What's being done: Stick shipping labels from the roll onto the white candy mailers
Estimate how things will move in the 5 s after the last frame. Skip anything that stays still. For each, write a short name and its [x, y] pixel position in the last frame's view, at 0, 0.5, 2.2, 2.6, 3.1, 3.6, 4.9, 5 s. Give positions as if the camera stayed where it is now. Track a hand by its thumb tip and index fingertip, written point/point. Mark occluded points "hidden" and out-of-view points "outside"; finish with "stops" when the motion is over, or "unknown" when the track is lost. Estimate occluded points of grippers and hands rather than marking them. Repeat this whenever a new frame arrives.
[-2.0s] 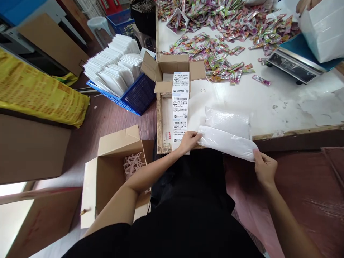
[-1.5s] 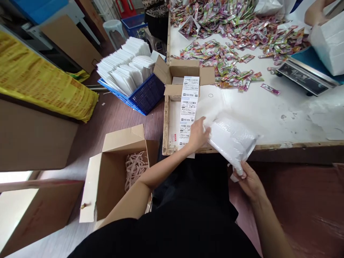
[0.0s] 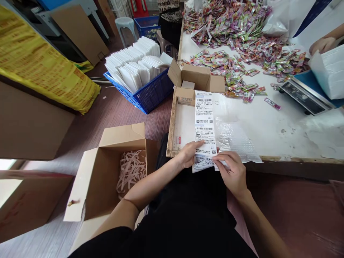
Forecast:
strip of shipping labels: [204, 129] [189, 124] [193, 125] stops
printed shipping label: [205, 159] [243, 143] hidden hidden hidden hidden hidden hidden
printed shipping label: [205, 133] [188, 130] [192, 132] stops
printed shipping label: [204, 109] [191, 107] [197, 107] stops
thin adhesive liner strip: hidden hidden [265, 185] [169, 145] [122, 160] hidden hidden hidden
left hand: [207, 140]/[213, 145] [189, 130]/[190, 133] [219, 162]/[217, 146] [164, 150]/[165, 151] [149, 149]/[144, 142] [180, 140]/[179, 134] [181, 141]/[182, 138] [181, 141]/[182, 138]
right hand: [216, 160]/[212, 161] [257, 133]/[256, 130] [291, 170]/[272, 170] [222, 144]/[218, 146] [207, 132]/[209, 131] [223, 136]/[223, 135] [224, 139]/[223, 141] [224, 139]/[222, 141]

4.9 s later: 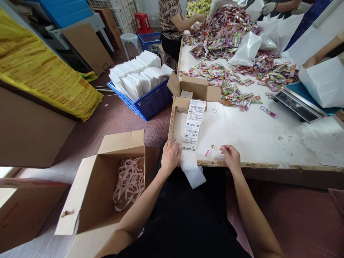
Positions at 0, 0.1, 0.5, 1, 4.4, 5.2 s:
white bubble mailer: [324, 84] [324, 84] [324, 84] [324, 84] hidden [265, 154]
left hand: [180, 148]/[181, 145] [180, 148]/[181, 145] [180, 148]/[180, 145] [180, 148]/[180, 145] [144, 181]/[146, 178] [217, 141]/[214, 137]

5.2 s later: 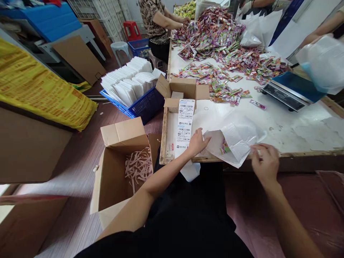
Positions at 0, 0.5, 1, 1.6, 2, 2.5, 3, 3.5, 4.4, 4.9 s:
white bubble mailer: [235, 140] [223, 137] [223, 145] [222, 146] [221, 146] [218, 140] [220, 146] [231, 148] [217, 146] [226, 149]
thin adhesive liner strip: hidden hidden hidden [225, 174] [236, 167] [247, 160] [230, 168] [211, 176] [206, 163] [112, 164]
left hand: [209, 137]/[206, 134] [214, 146]/[212, 151] [207, 168]/[202, 172] [206, 164]/[202, 172] [196, 162]/[194, 167] [201, 158]/[202, 162] [199, 149]/[195, 145] [222, 142]/[217, 128] [215, 165]/[216, 156] [132, 161]/[132, 158]
right hand: [251, 151]/[247, 147] [229, 156]/[225, 153] [218, 155]/[213, 153] [231, 176]/[229, 179] unknown

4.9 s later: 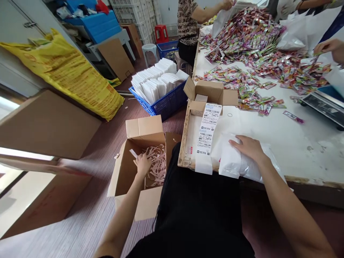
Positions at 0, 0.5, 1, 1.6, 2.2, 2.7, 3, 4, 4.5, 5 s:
white bubble mailer: [250, 161] [246, 153] [252, 155] [252, 155] [252, 155] [246, 154] [247, 155] [243, 154] hidden hidden
white bubble mailer: outside outside outside outside outside outside outside outside outside [321, 129]
strip of shipping labels: [207, 135] [207, 135] [214, 133] [198, 126] [202, 132] [204, 129] [205, 129] [204, 128] [206, 129] [207, 129]
printed shipping label: [205, 143] [206, 143] [212, 151] [261, 125] [241, 146] [240, 148] [239, 148] [234, 144] hidden hidden
printed shipping label: [210, 120] [210, 119] [215, 130] [199, 137] [201, 142] [202, 143] [202, 143] [200, 142] [202, 144] [203, 144]
left hand: [152, 155]/[151, 152] [206, 137]/[203, 133] [211, 142]/[215, 145] [199, 137]/[204, 138] [201, 143]/[205, 146] [200, 144]/[204, 146] [200, 144]/[204, 146] [199, 144]/[200, 147] [201, 144]/[205, 146] [202, 145]/[205, 148]
right hand: [231, 140]/[236, 137] [229, 132]/[233, 132] [218, 152]/[215, 148] [262, 128]/[268, 128] [227, 145]/[231, 135] [266, 157]/[272, 154] [264, 155]/[270, 153] [257, 169]/[256, 174] unknown

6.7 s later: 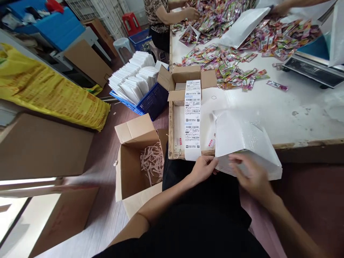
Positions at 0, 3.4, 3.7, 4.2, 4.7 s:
white bubble mailer: [246, 143] [231, 136] stops
strip of shipping labels: [192, 120] [190, 122] [180, 124] [182, 130] [179, 126]
printed shipping label: [192, 135] [194, 137] [187, 140] [192, 151] [249, 132]
left hand: [220, 158]/[218, 167] [142, 165]/[140, 161] [160, 147]/[159, 141] [181, 137]/[190, 140] [181, 135]/[184, 134]
right hand: [239, 162]/[237, 158] [191, 133]/[190, 129] [189, 132]/[193, 129] [194, 146]/[191, 142] [249, 115]/[258, 113]

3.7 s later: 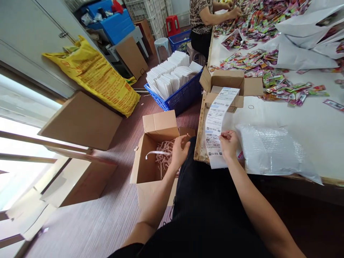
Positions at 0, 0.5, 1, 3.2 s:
strip of shipping labels: [216, 125] [230, 131] [215, 126] [221, 132]
printed shipping label: [213, 143] [222, 155] [308, 151] hidden
left hand: [189, 143]/[188, 137] [218, 138]/[225, 143] [210, 136]/[213, 136] [215, 141]/[216, 143]
right hand: [220, 135]/[225, 133] [232, 151]/[229, 146] [322, 132]/[334, 132] [310, 159]/[326, 167]

